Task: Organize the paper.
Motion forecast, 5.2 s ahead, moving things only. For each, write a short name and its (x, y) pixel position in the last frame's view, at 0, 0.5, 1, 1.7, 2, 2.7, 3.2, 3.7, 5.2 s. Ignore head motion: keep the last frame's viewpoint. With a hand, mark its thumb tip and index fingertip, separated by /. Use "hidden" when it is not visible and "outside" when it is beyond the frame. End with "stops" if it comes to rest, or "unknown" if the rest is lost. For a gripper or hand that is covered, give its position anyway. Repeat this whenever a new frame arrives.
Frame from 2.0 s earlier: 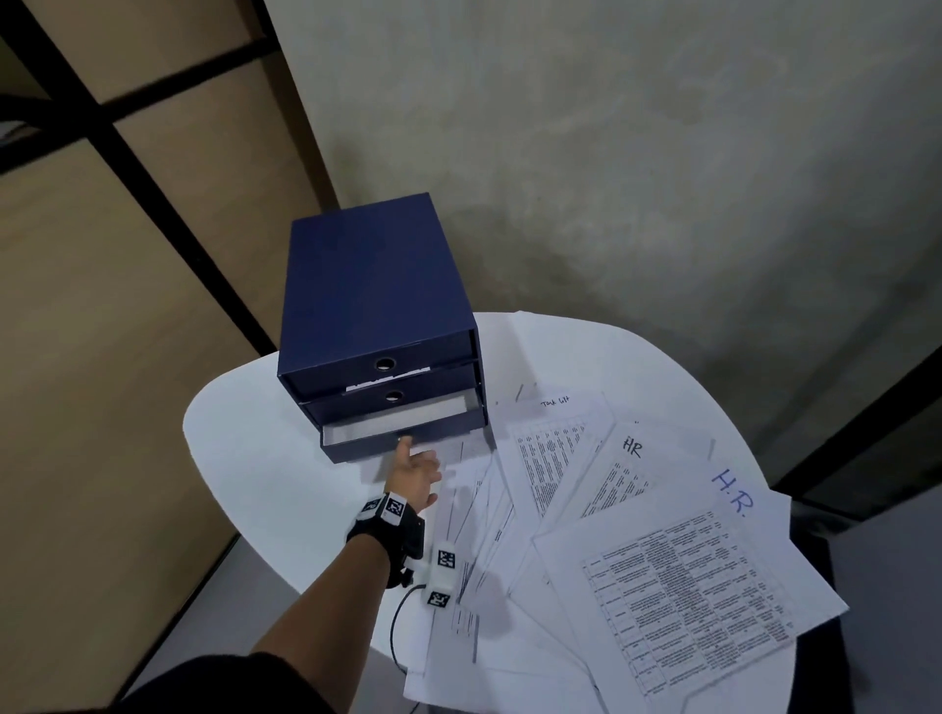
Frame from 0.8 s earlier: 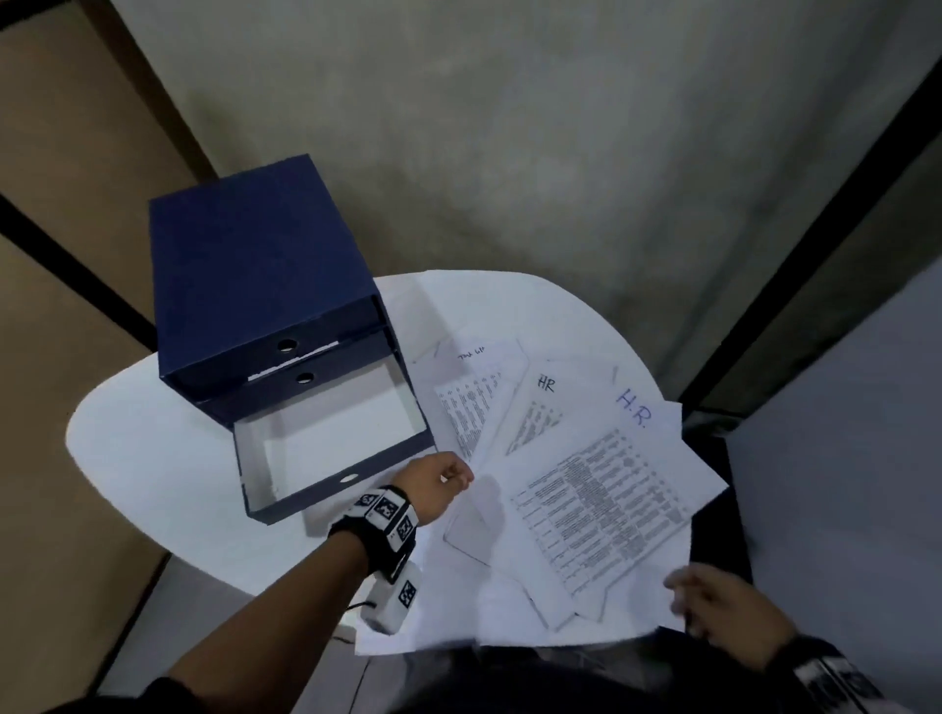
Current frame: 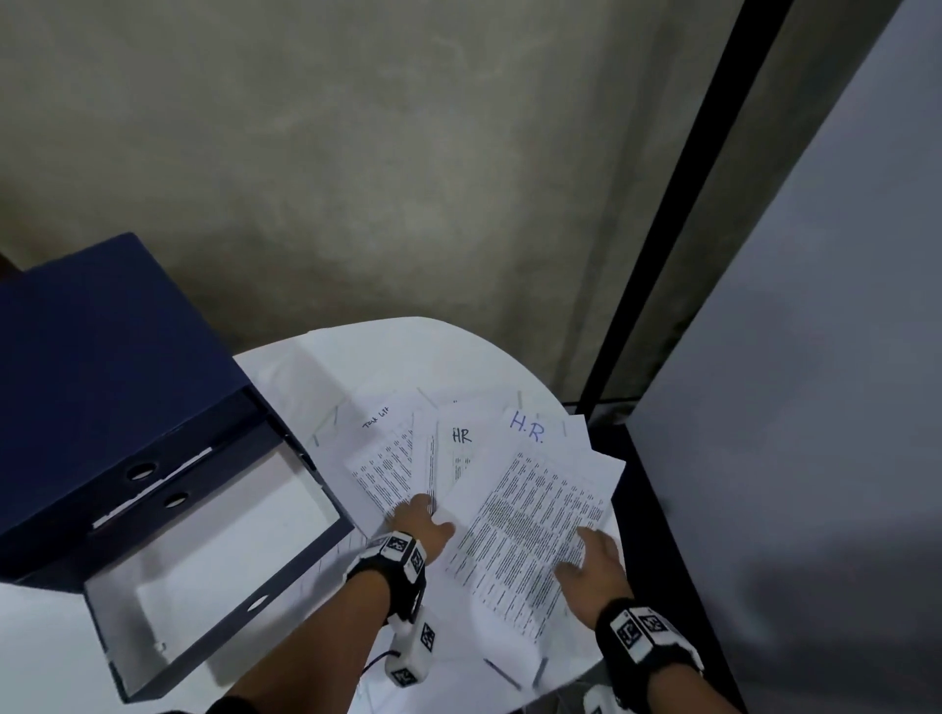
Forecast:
main stack of printed papers: (527, 537) (527, 521) (574, 513) (574, 548) (562, 549) (558, 561) (556, 561) (575, 507) (486, 455)
bunch of task list and HR sheets: (383, 464) (383, 464) (423, 471) (439, 480) (438, 474) (440, 475) (459, 474) (389, 346) hidden
left hand: (453, 523)/(432, 504) (452, 510)/(447, 475) (430, 509)/(400, 477) (444, 522)/(414, 482) (458, 527)/(438, 495) (450, 521)/(401, 500) (454, 513)/(435, 510) (331, 347)/(323, 353) (429, 460)/(415, 436)
right hand: (558, 563)/(575, 529) (549, 546)/(596, 502) (605, 552)/(608, 537) (604, 577)/(627, 559) (595, 581)/(607, 555) (597, 592)/(606, 561) (601, 592)/(593, 563) (618, 534)/(610, 500) (531, 486)/(530, 468)

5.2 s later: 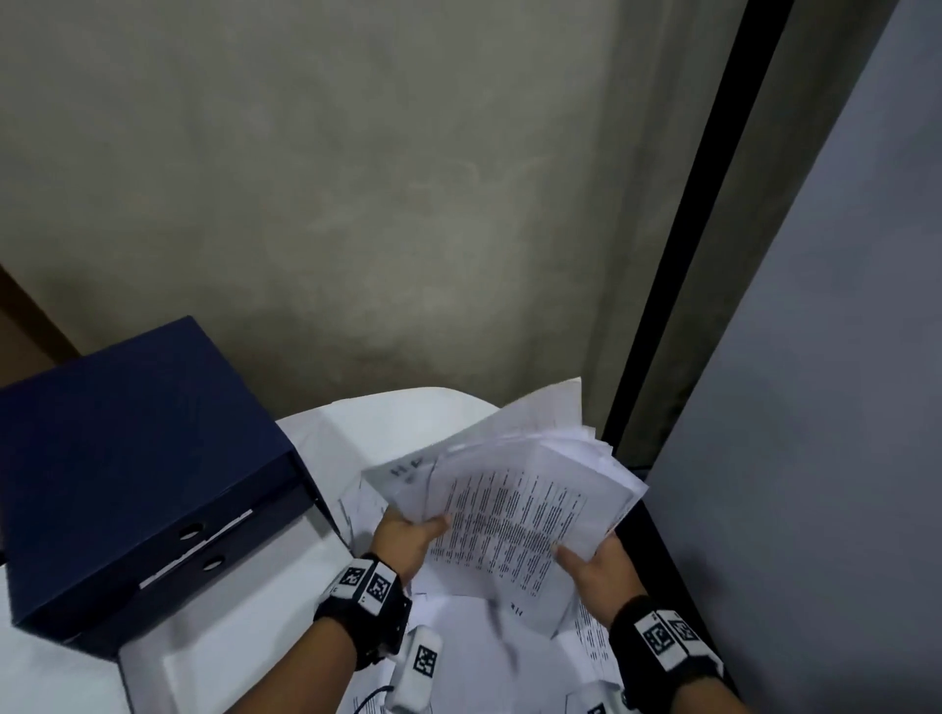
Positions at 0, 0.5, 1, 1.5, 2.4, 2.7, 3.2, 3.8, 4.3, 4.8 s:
main stack of printed papers: (508, 515) (586, 546) (606, 593) (607, 610) (615, 589) (624, 559) (618, 601) (639, 640) (623, 617) (612, 553)
bunch of blank white sheets: hidden (431, 538) (464, 546) (476, 565) (479, 495) (499, 453) hidden hidden hidden hidden
bunch of printed sheets marked I.T. and HR: hidden hidden hidden hidden hidden hidden (455, 546) (503, 587) (491, 563) (455, 436)
left hand: (454, 521)/(440, 499) (431, 570)/(422, 551) (463, 613)/(409, 567) (460, 619)/(419, 574) (417, 471)/(417, 455) (410, 421)/(406, 408) (535, 532)/(522, 525) (478, 579)/(431, 551) (442, 540)/(443, 518) (390, 406)/(389, 389)
right hand: (551, 548)/(550, 528) (631, 558)/(635, 545) (650, 608)/(653, 599) (661, 625)/(665, 611) (671, 612)/(668, 588) (631, 571)/(627, 546) (660, 592)/(653, 576) (686, 678)/(693, 655) (671, 647)/(678, 615) (631, 577)/(632, 545)

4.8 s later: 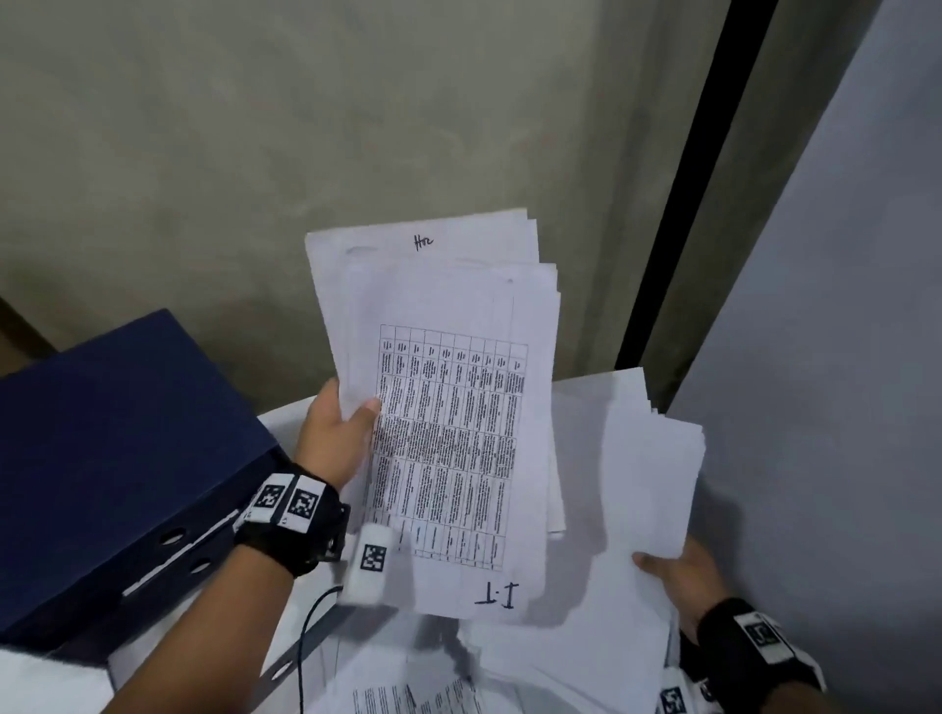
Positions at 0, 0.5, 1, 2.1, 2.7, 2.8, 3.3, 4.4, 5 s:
main stack of printed papers: (611, 537) (504, 519) (481, 518) (315, 525) (300, 515) (297, 505) (389, 502) (625, 572) (628, 573)
printed sheets marked Task List: hidden hidden hidden (487, 544) (528, 537) (555, 521) (535, 436) hidden hidden
bunch of printed sheets marked I.T.: hidden hidden hidden hidden (439, 529) (439, 529) hidden (448, 545) (464, 557)
left hand: (376, 397)/(375, 379) (434, 469)/(431, 442) (422, 494)/(410, 480) (281, 523)/(263, 553) (255, 519)/(251, 514) (253, 512)/(251, 507) (359, 490)/(352, 484) (450, 584)/(397, 546) (459, 586)/(374, 557)
right hand: (631, 561)/(631, 529) (565, 498)/(551, 476) (538, 508)/(536, 463) (536, 570)/(569, 530) (581, 558)/(578, 539) (612, 549)/(604, 519) (593, 477)/(577, 443) (677, 603)/(678, 590) (669, 593)/(684, 593)

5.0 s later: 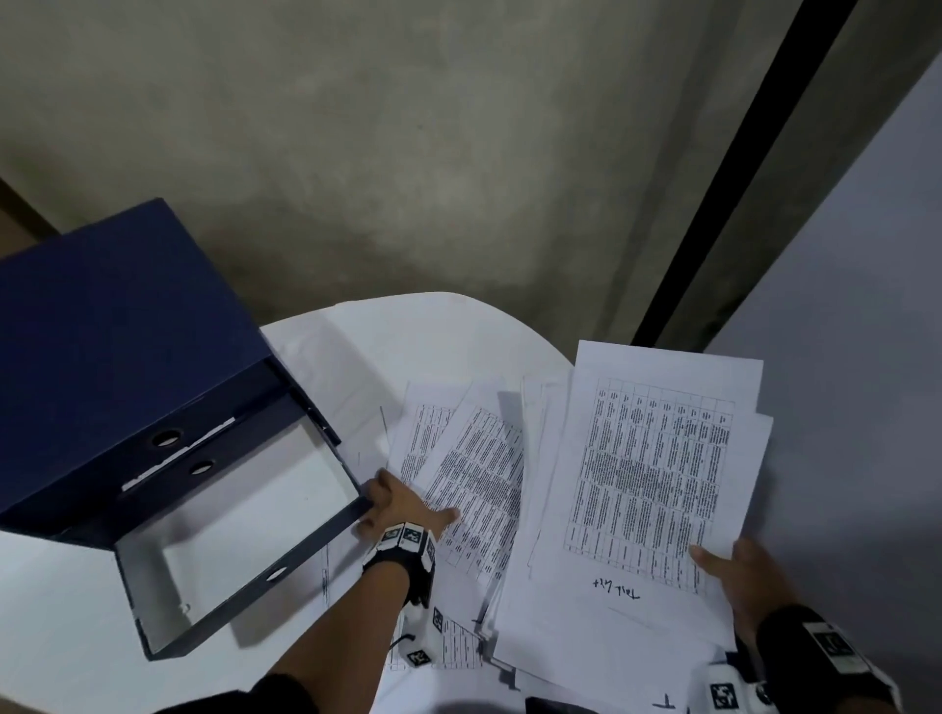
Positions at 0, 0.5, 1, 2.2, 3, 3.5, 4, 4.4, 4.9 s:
main stack of printed papers: (637, 515) (630, 510) (627, 512) (559, 469) (648, 489) (687, 517) (673, 534) (678, 537) (674, 545)
bunch of printed sheets marked I.T.: (468, 483) (471, 468) (477, 431) hidden hidden hidden hidden hidden hidden
bunch of sheets with printed tables: (449, 645) (449, 645) (449, 645) (449, 645) (441, 576) (496, 575) (526, 566) (531, 574) (540, 577)
left hand: (460, 510)/(378, 474) (456, 505)/(410, 487) (436, 442)/(429, 426) (474, 439)/(452, 414) (434, 552)/(341, 525) (461, 547)/(390, 507) (499, 529)/(436, 473) (515, 529)/(465, 488) (536, 490)/(491, 450)
right hand: (678, 540)/(693, 541) (672, 539)/(676, 524) (683, 545)/(680, 523) (638, 452)/(615, 444) (698, 527)/(707, 507) (718, 554)/(752, 548) (720, 582)/(729, 560) (729, 581)/(740, 555) (724, 590)/(731, 565)

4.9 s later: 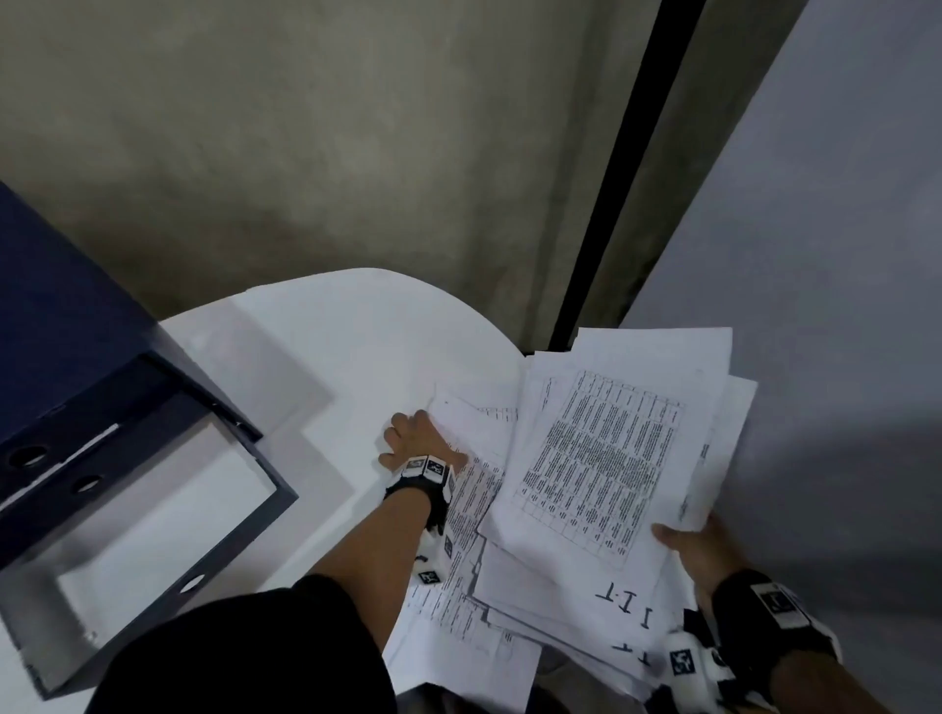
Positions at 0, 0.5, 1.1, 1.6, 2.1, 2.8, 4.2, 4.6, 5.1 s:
main stack of printed papers: (603, 493) (599, 500) (591, 495) (556, 464) (491, 576) (455, 448) (440, 403) (450, 376) (433, 372)
bunch of sheets with printed tables: (464, 545) (464, 547) (449, 540) (388, 422) (391, 341) hidden hidden hidden hidden
left hand: (470, 459)/(424, 426) (466, 447)/(448, 411) (461, 438)/(458, 393) (368, 337)/(376, 324) (305, 208)/(293, 166) (348, 377)/(350, 385) (360, 383)/(352, 347) (379, 355)/(376, 339) (365, 406)/(343, 341)
right hand: (649, 528)/(654, 505) (647, 531)/(655, 510) (644, 533)/(647, 508) (605, 499)/(614, 468) (552, 457)/(541, 453) (544, 480)/(530, 449) (542, 417)/(554, 365) (521, 392)/(538, 357) (515, 422)/(536, 346)

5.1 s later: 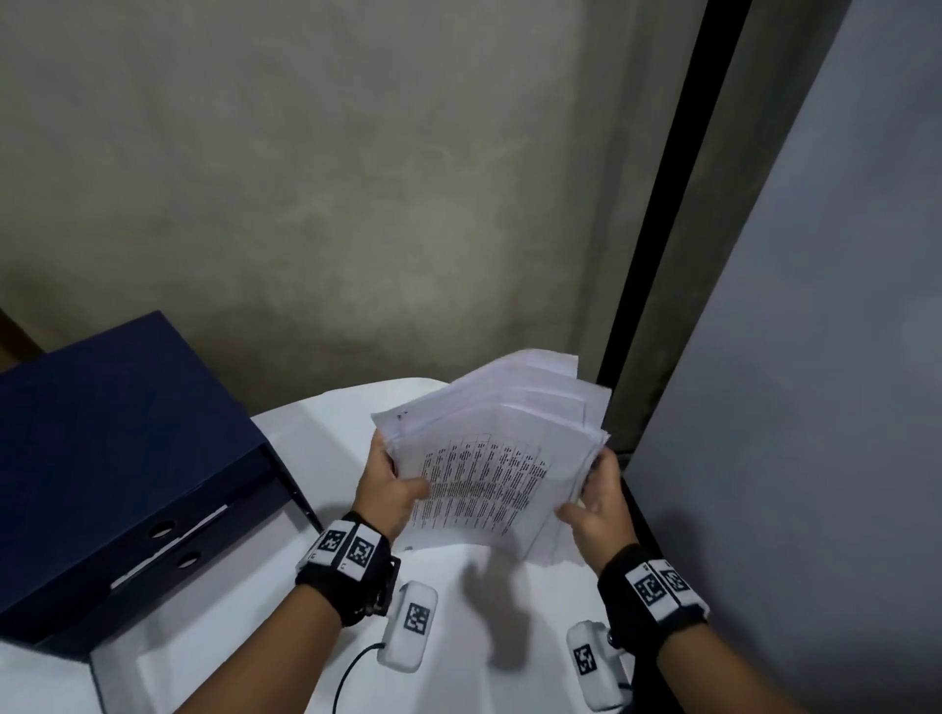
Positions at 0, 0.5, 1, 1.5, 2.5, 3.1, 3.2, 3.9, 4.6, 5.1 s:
main stack of printed papers: (493, 464) (489, 455) (488, 465) (485, 466) (489, 472) (497, 460) (501, 463) (478, 475) stops
left hand: (437, 492)/(421, 436) (445, 455)/(420, 422) (419, 402)/(412, 396) (408, 409)/(408, 402) (375, 379)/(410, 411) (410, 474)/(403, 417) (433, 512)/(402, 419) (429, 484)/(422, 448) (428, 483)/(407, 436) (386, 401)/(399, 410)
right hand: (562, 510)/(577, 443) (542, 474)/(561, 437) (563, 443)/(573, 424) (573, 420)/(574, 415) (514, 485)/(550, 412) (564, 425)/(559, 424) (569, 412)/(564, 405) (540, 485)/(550, 436) (545, 499)/(550, 441) (549, 389)/(553, 411)

